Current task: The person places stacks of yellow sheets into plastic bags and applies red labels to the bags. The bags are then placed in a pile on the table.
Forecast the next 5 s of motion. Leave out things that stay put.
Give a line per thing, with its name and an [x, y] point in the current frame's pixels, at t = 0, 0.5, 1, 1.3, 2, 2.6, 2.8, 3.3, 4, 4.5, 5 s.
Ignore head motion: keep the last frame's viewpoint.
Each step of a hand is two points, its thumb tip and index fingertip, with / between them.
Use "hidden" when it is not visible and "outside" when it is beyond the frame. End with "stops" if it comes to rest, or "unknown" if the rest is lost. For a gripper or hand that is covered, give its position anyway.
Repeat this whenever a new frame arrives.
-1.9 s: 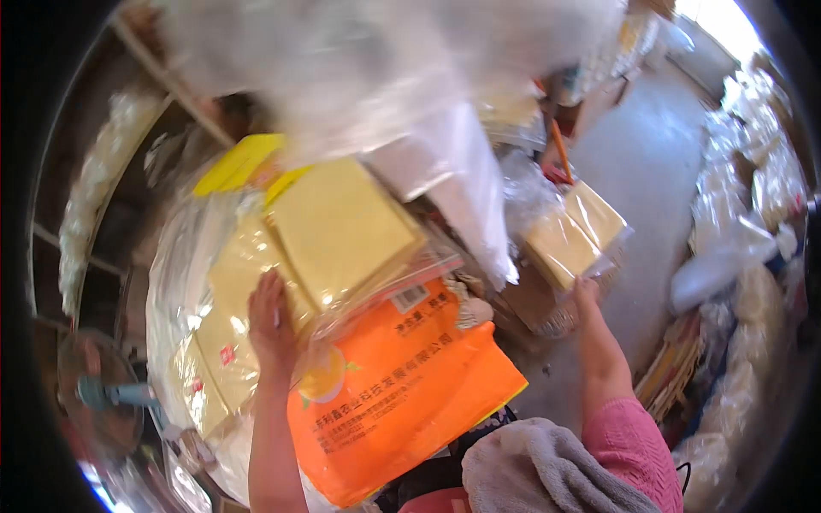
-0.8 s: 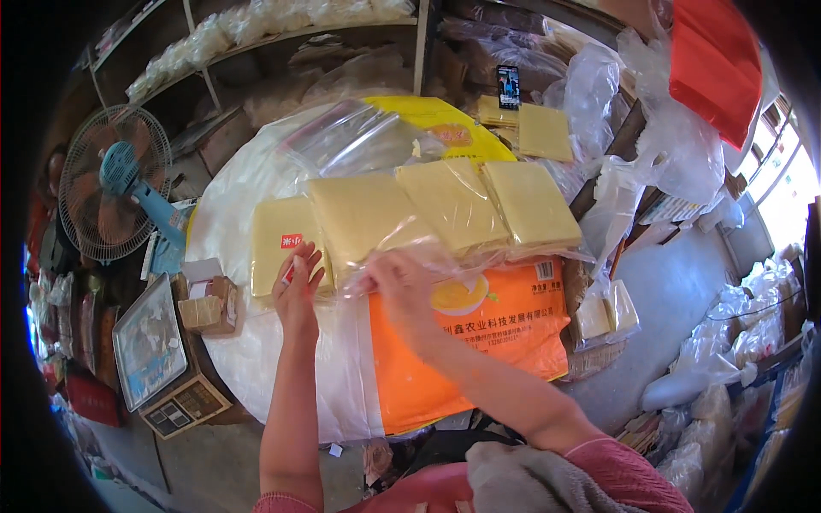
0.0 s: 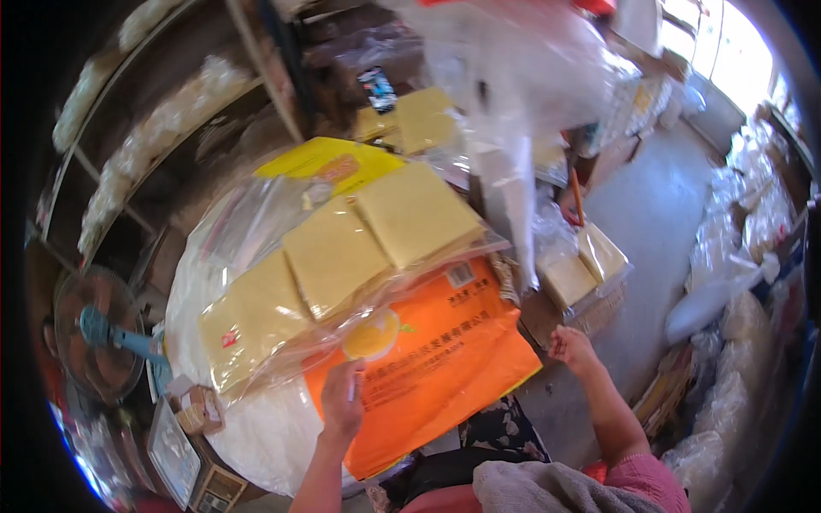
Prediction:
clear bag of yellow sheets: [566, 278] [566, 278] [567, 271] [596, 321] [184, 366] [216, 346] [213, 354] stops
small stack of red labels: [351, 387] [410, 378] [323, 387] [272, 388] [177, 379] [214, 401] [231, 409] [284, 431] [336, 446] [341, 455] [336, 470]
left hand: [349, 376]/[349, 362] [412, 365]/[417, 350] [414, 367]/[423, 349] [423, 365]/[429, 346] [174, 370]/[179, 355] [205, 367]/[199, 358] [207, 373]/[200, 362] [282, 419]/[291, 401] [334, 431]/[350, 421] [329, 436]/[350, 425] [316, 452]/[334, 426]
right hand: [557, 328]/[553, 337] [571, 307]/[567, 320] [580, 291]/[578, 299] [638, 281]/[641, 294] [201, 420]/[208, 415] [241, 409]/[245, 414] [244, 470]/[243, 466] unknown

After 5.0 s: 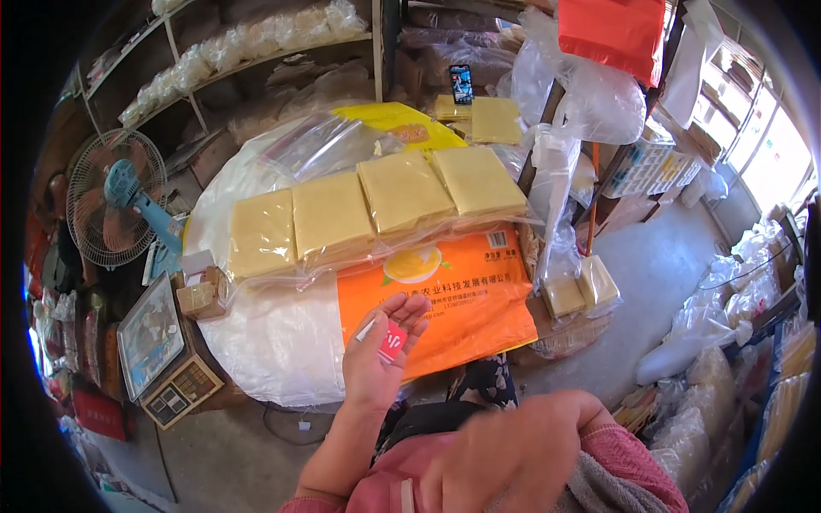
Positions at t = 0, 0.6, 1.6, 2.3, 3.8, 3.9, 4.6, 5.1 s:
small stack of red labels: [387, 339] [379, 345] [383, 347] [392, 352] [331, 383] [331, 359] [364, 346] [367, 344]
red label sticker: hidden hidden [418, 322] [410, 331] [485, 179] stops
left hand: [381, 312]/[402, 296] [385, 323]/[416, 299] [408, 332]/[412, 334] [413, 342]/[412, 339] [350, 383]/[354, 387] [354, 352]/[363, 356] [370, 327]/[392, 306] [367, 322]/[389, 310]
right hand: [516, 500]/[491, 495] [398, 344]/[413, 324] [425, 317]/[419, 294] [427, 339]/[426, 330] [484, 213]/[481, 190] [481, 222]/[479, 195] [386, 349]/[392, 338] [414, 319]/[412, 312]

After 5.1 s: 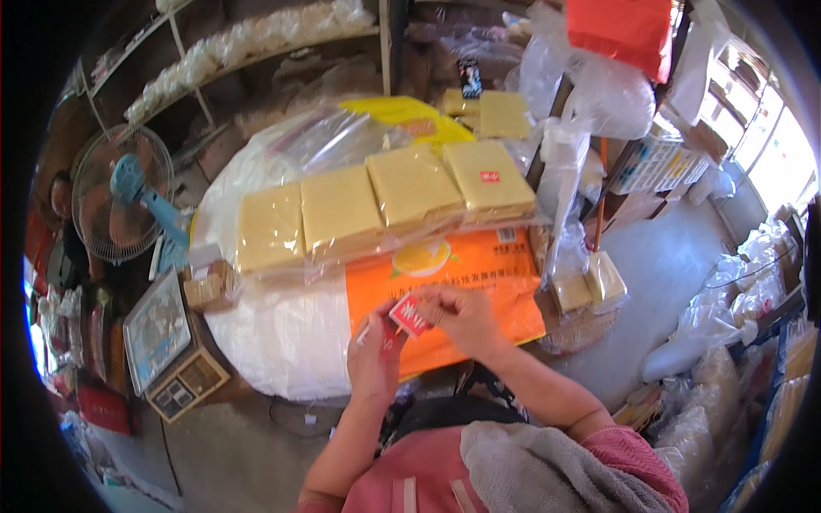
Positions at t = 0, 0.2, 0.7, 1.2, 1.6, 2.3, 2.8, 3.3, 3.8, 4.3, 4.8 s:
small stack of red labels: [373, 336] [377, 337] [378, 340] [389, 349] [387, 345] [357, 338] [335, 333] [367, 351] stops
red label sticker: [410, 314] [418, 312] [415, 316] [410, 331] [408, 328] [409, 236] [411, 184] stops
left hand: [374, 315]/[395, 302] [392, 320]/[402, 320] [402, 325]/[407, 329] [411, 340]/[408, 337] [407, 337]/[405, 335] [314, 455]/[315, 456] [334, 315]/[346, 301] [365, 329]/[386, 309] [361, 326]/[382, 317] [391, 330]/[395, 332] [391, 334]/[391, 335]
right hand: [421, 311]/[418, 304] [426, 302]/[422, 291] [422, 310]/[420, 301] [422, 336]/[420, 329] [419, 326]/[417, 327] [420, 186]/[418, 179] [380, 299]/[386, 288] [385, 345]/[392, 338] [400, 314]/[401, 308] [406, 309]/[403, 301] [403, 321]/[404, 308]

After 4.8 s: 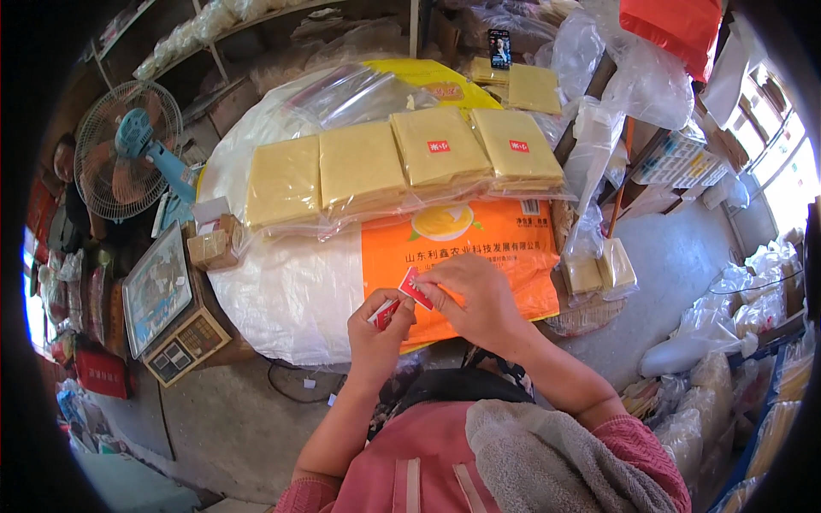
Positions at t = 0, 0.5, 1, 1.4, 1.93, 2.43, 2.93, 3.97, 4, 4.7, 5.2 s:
small stack of red labels: [385, 314] [389, 318] [367, 316] [309, 415] [297, 325] [361, 327] [366, 332] [368, 320] [369, 320] [374, 326] [326, 341]
red label sticker: [418, 287] [414, 298] [413, 274] [384, 216] [359, 162] stops
red label sticker: hidden hidden hidden hidden hidden hidden hidden [408, 295] [406, 296] [398, 307] [377, 277]
white label backing paper: hidden hidden [399, 292] [327, 414] [318, 292] [370, 275] stops
left hand: [411, 301]/[411, 302] [415, 310]/[415, 307] [388, 305]/[388, 304] [318, 416]/[320, 417] [298, 305]/[311, 293] [365, 310]/[385, 289] [371, 312]/[395, 292] [395, 308]/[398, 311] [394, 307]/[398, 310] [397, 316]/[397, 317] [345, 330]/[343, 330]
right hand: [428, 287]/[429, 273] [426, 303]/[429, 299] [419, 266]/[414, 271] [371, 147]/[372, 145] [349, 270]/[350, 266] [391, 329]/[392, 311] [396, 324]/[395, 321] [416, 289]/[411, 278] [417, 289]/[412, 278] [408, 312]/[406, 304] [381, 262]/[380, 271]

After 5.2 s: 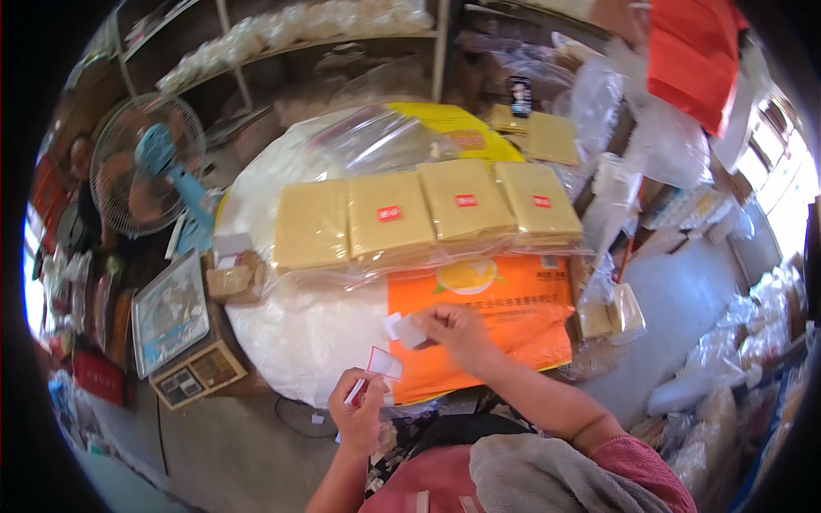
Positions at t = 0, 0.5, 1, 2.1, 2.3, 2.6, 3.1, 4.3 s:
clear bag of yellow sheets: [594, 318] [594, 318] [594, 318] [594, 318] [594, 318] [591, 316] [634, 333] [553, 195]
small stack of red labels: [357, 391] [311, 453] hidden [481, 319] [485, 322] [484, 325] [495, 324] [499, 318]
red label sticker: [410, 332] [352, 273] [312, 229] stops
left hand: [376, 382]/[374, 381] [323, 453]/[323, 459] [356, 445]/[358, 444] [490, 311]/[487, 313] [493, 313]/[488, 317] [490, 314]/[487, 317] [503, 315]/[502, 316] [506, 313]/[504, 314]
right hand: [415, 318]/[412, 325] [319, 214]/[317, 212] [392, 505]/[343, 493] [585, 359]/[581, 360] [582, 358]/[579, 361] [578, 348]/[579, 349] [647, 321]/[646, 326] [543, 247]/[542, 258]

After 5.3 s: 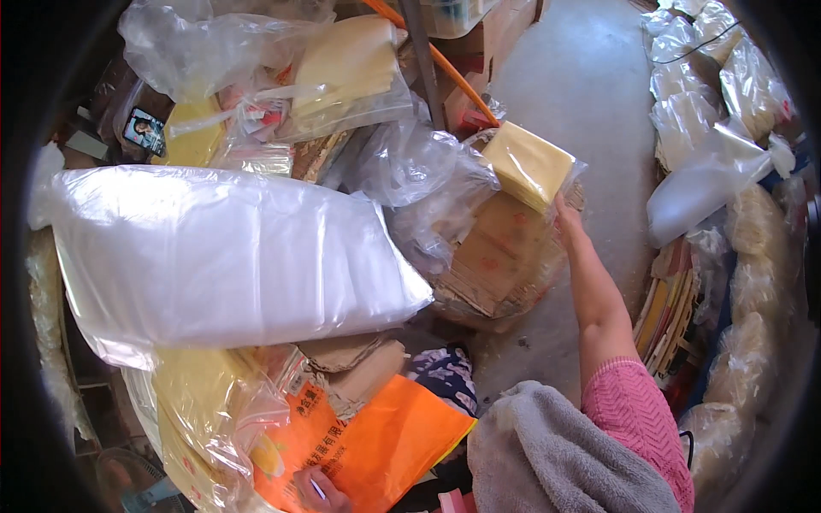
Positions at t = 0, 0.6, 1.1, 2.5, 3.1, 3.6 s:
clear bag of yellow sheets: [529, 164] [565, 371] [147, 490] [171, 420] stops
clear bag of yellow sheets: hidden [530, 170] [530, 170] [530, 170] [540, 217] outside
small stack of red labels: [317, 489] [331, 473] [332, 462] [319, 489] [332, 475] hidden
left hand: [315, 472]/[316, 468] [325, 457]/[324, 459] [327, 457]/[325, 454] [320, 470]/[316, 467] [328, 460]/[328, 460] [309, 476]/[320, 471]
right hand: [558, 195]/[553, 208] [627, 289]/[627, 300] outside [563, 216]/[561, 223] [584, 195]/[593, 207] unknown

